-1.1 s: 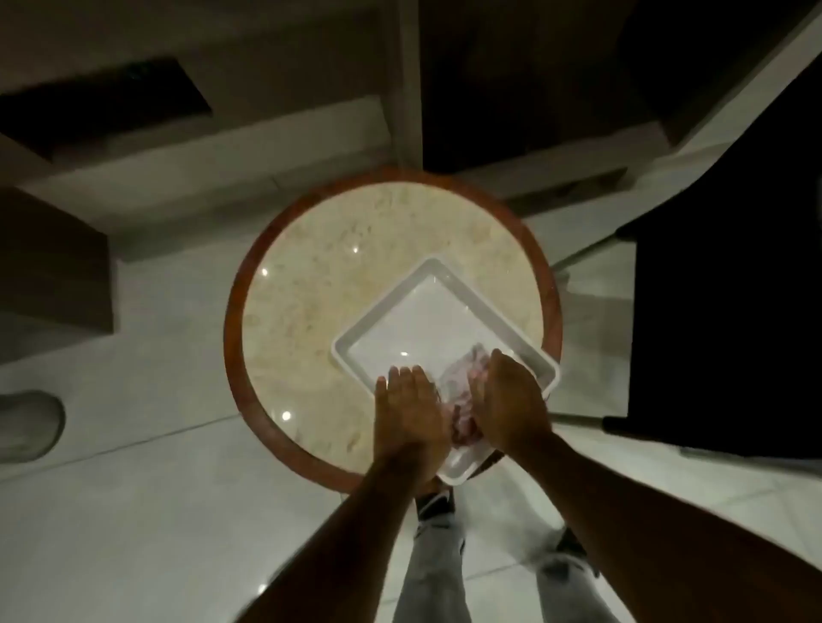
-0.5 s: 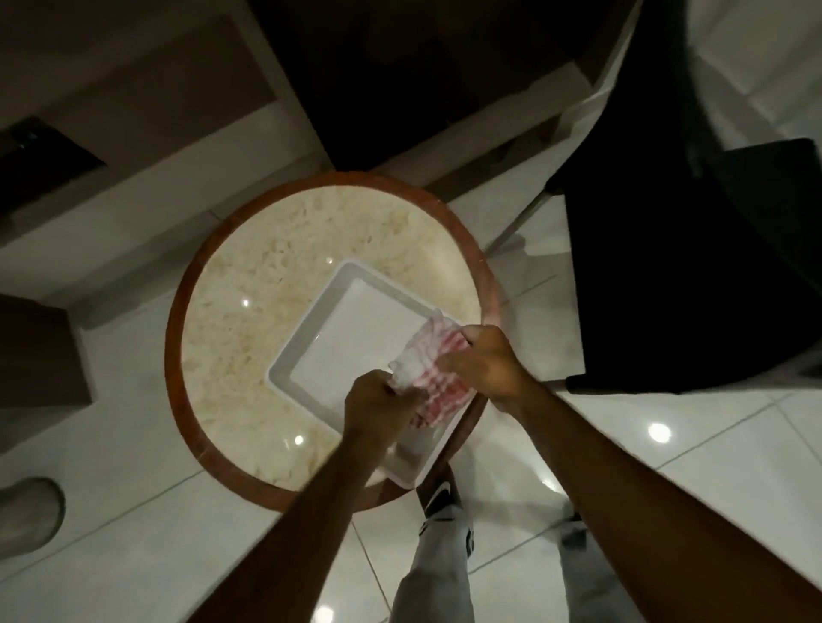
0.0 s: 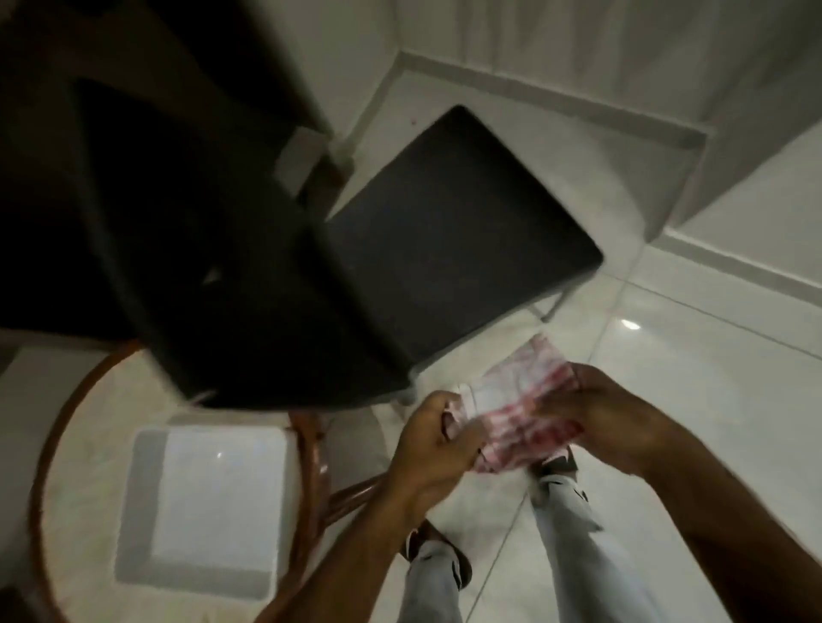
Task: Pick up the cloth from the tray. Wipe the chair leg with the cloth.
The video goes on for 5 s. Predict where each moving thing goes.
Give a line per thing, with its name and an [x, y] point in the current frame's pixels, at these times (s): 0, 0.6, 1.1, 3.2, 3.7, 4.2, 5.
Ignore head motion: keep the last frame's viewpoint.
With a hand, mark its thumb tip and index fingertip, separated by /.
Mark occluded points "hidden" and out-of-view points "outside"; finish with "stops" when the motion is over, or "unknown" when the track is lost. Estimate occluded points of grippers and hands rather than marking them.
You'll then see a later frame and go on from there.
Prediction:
red and white checked cloth: [514, 409] [678, 294] [663, 325] [563, 298] [565, 303] [575, 286] [568, 290]
left hand: [494, 420]/[474, 410] [659, 282]/[647, 286] [595, 287]/[595, 276] [585, 292]/[564, 292] [579, 291]/[564, 291] [558, 280]/[560, 285] [565, 273]/[586, 275]
right hand: [515, 411]/[503, 391] [722, 280]/[691, 267] [662, 324]/[665, 316] [548, 307]/[574, 308] [574, 299]/[569, 295] [570, 292]/[569, 285] [559, 293]/[586, 284]

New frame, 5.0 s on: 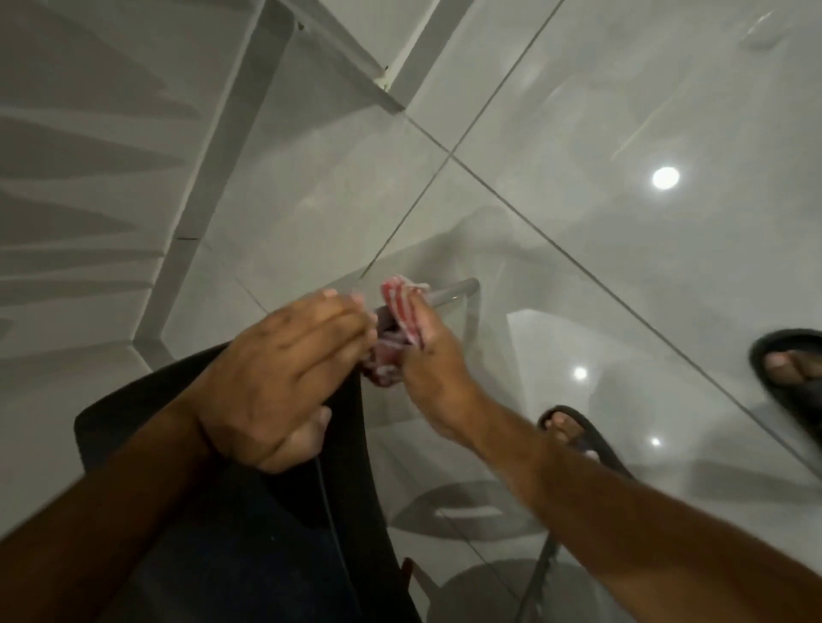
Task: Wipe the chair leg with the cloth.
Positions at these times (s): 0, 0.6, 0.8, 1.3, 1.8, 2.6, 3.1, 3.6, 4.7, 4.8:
red and white checked cloth: [396, 328] [607, 511] outside outside [512, 556] outside [540, 534] outside outside outside
left hand: [322, 397]/[353, 332] outside/[454, 622] outside outside outside outside outside outside outside outside
right hand: [393, 350]/[396, 288] [610, 551]/[614, 407] outside/[588, 588] outside [529, 587]/[525, 556] outside [537, 563]/[525, 551] outside outside outside

